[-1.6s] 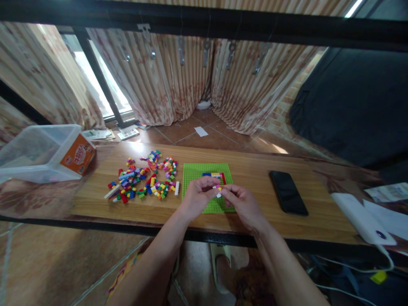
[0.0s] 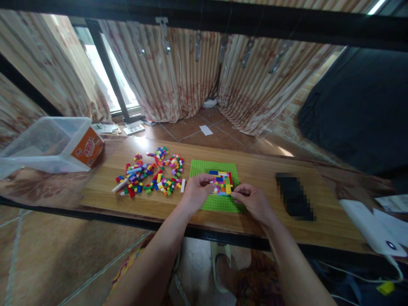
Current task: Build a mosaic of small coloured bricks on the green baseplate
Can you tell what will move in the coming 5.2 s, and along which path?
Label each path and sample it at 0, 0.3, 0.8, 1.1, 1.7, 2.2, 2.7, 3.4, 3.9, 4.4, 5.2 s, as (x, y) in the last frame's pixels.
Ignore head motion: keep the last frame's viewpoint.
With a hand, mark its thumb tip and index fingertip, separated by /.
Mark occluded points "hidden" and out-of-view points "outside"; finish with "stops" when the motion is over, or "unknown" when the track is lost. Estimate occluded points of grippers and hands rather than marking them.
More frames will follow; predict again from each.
small white brick: (214, 186) (214, 188) (222, 194) (222, 195) (204, 180) (205, 182) (205, 182) (206, 184) (205, 184) (206, 183) (216, 187)
left hand: (219, 185)/(218, 182) (218, 187)/(219, 182) (227, 193)/(225, 183) (228, 193)/(225, 186) (207, 180)/(205, 174) (207, 181)/(206, 176) (206, 181)/(206, 177) (207, 181)/(207, 177) (207, 181)/(207, 178) (208, 183)/(209, 178) (220, 186)/(218, 181)
right hand: (230, 193)/(234, 195) (232, 191)/(236, 193) (223, 188)/(221, 190) (223, 188)/(222, 193) (228, 185)/(227, 187) (221, 187)/(218, 187) (221, 189)/(219, 188) (223, 188)/(220, 190) (221, 184)/(223, 186) (220, 184)/(221, 188) (220, 183)/(217, 189)

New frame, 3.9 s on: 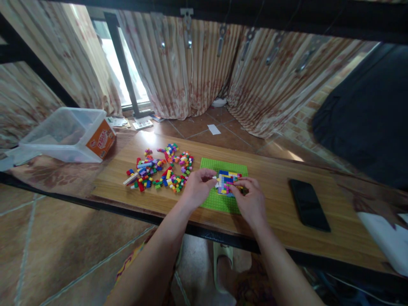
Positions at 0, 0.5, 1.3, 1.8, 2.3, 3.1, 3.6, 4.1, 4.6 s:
small white brick: (216, 183) (217, 182) (228, 188) (227, 187) (219, 181) (218, 180) (218, 181) (224, 186) (230, 186)
left hand: (218, 181)/(218, 177) (219, 183)/(220, 178) (233, 187)/(231, 181) (230, 185)/(228, 182) (221, 181)/(221, 178) (218, 181)/(219, 178) (220, 182)/(221, 179) (225, 185)/(225, 183) (230, 188)/(228, 186)
right hand: (232, 185)/(233, 186) (231, 184)/(231, 188) (232, 184)/(228, 189) (242, 184)/(238, 187) (233, 188)/(232, 189) (237, 184)/(237, 189) (233, 186)/(238, 187) (234, 186)/(236, 187) (241, 186)/(237, 185)

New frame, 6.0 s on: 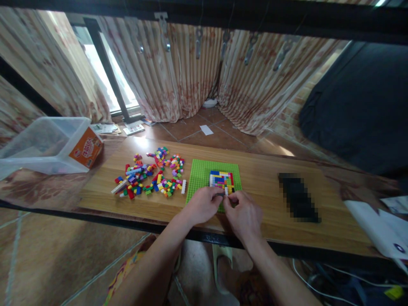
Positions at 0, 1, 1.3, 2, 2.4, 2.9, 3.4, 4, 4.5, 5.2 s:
small purple brick: hidden hidden hidden hidden (181, 172) (221, 185) (220, 185) (207, 181) stops
left hand: (221, 198)/(230, 199) (219, 191)/(220, 191) (178, 178)/(179, 180) (173, 175)/(175, 174) (180, 172)/(179, 175) (224, 189)/(223, 188) (224, 185)/(222, 189) (210, 176)/(210, 183) stops
right hand: (227, 197)/(229, 203) (229, 195)/(229, 196) (224, 194)/(223, 195) (203, 199)/(202, 204) (208, 194)/(205, 199) (225, 187)/(219, 181) (222, 191)/(218, 189) (236, 183)/(233, 183) (227, 187)/(223, 191) (229, 185)/(231, 186)

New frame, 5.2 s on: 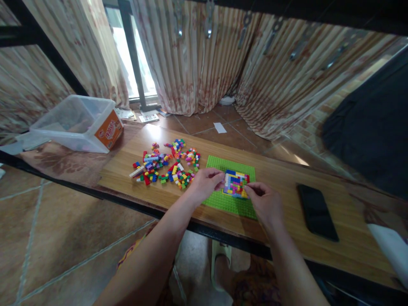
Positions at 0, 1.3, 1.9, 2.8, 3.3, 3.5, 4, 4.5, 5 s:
small purple brick: (224, 178) (241, 189) (238, 191) (239, 192) (237, 191) stops
left hand: (225, 176)/(226, 181) (243, 190)/(241, 188) (234, 196)/(240, 199) (237, 202)/(238, 211) (236, 201)/(240, 205) (212, 179)/(215, 181) (196, 169)/(196, 167) (207, 171)/(207, 169) (235, 193)/(238, 191)
right hand: (245, 186)/(246, 187) (240, 192)/(235, 189) (241, 193)/(238, 190) (240, 187)/(245, 185) (239, 188)/(244, 185) (238, 188)/(243, 185) (251, 182)/(250, 183) (259, 181)/(254, 182) (257, 183)/(251, 182)

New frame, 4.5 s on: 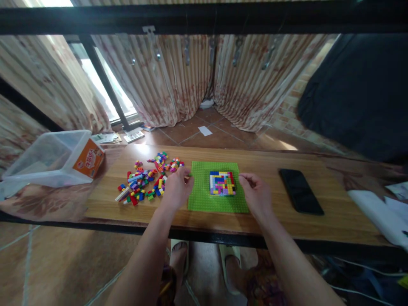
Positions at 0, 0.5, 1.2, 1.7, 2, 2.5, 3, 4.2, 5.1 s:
left hand: (191, 178)/(192, 176) (221, 193)/(224, 191) (224, 193)/(226, 191) (220, 193)/(219, 184) (218, 191)/(218, 181) (217, 192)/(218, 181) (210, 196)/(211, 172) (191, 179)/(195, 170) (187, 194)/(190, 192)
right hand: (240, 177)/(238, 178) (238, 179)/(235, 179) (239, 179)/(235, 180) (231, 182)/(233, 176) (222, 186)/(234, 173) (222, 185)/(231, 173) (234, 175)/(230, 168) (230, 185)/(226, 187) (226, 184)/(228, 184)

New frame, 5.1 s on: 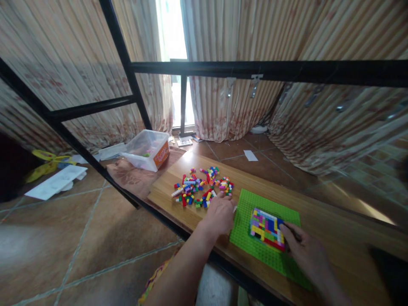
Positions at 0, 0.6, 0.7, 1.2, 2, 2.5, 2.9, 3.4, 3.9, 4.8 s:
small stack of pale and blue bricks: hidden hidden hidden hidden hidden hidden (229, 194) (236, 197) (235, 197) (237, 202)
left hand: (232, 215)/(235, 216) (225, 204)/(230, 200) (204, 186)/(207, 178) (198, 187)/(200, 184) (201, 186)/(203, 183) (216, 195)/(214, 192) (234, 198)/(231, 198) (242, 202)/(238, 203) (240, 199)/(239, 201) (242, 200)/(236, 198)
right hand: (280, 226)/(278, 226) (280, 226)/(278, 226) (280, 226)/(278, 226) (280, 226)/(278, 226) (280, 226)/(278, 225) (281, 226)/(278, 225) (262, 206)/(256, 203) (242, 198)/(238, 201) (247, 199)/(242, 200) (241, 196)/(237, 203)

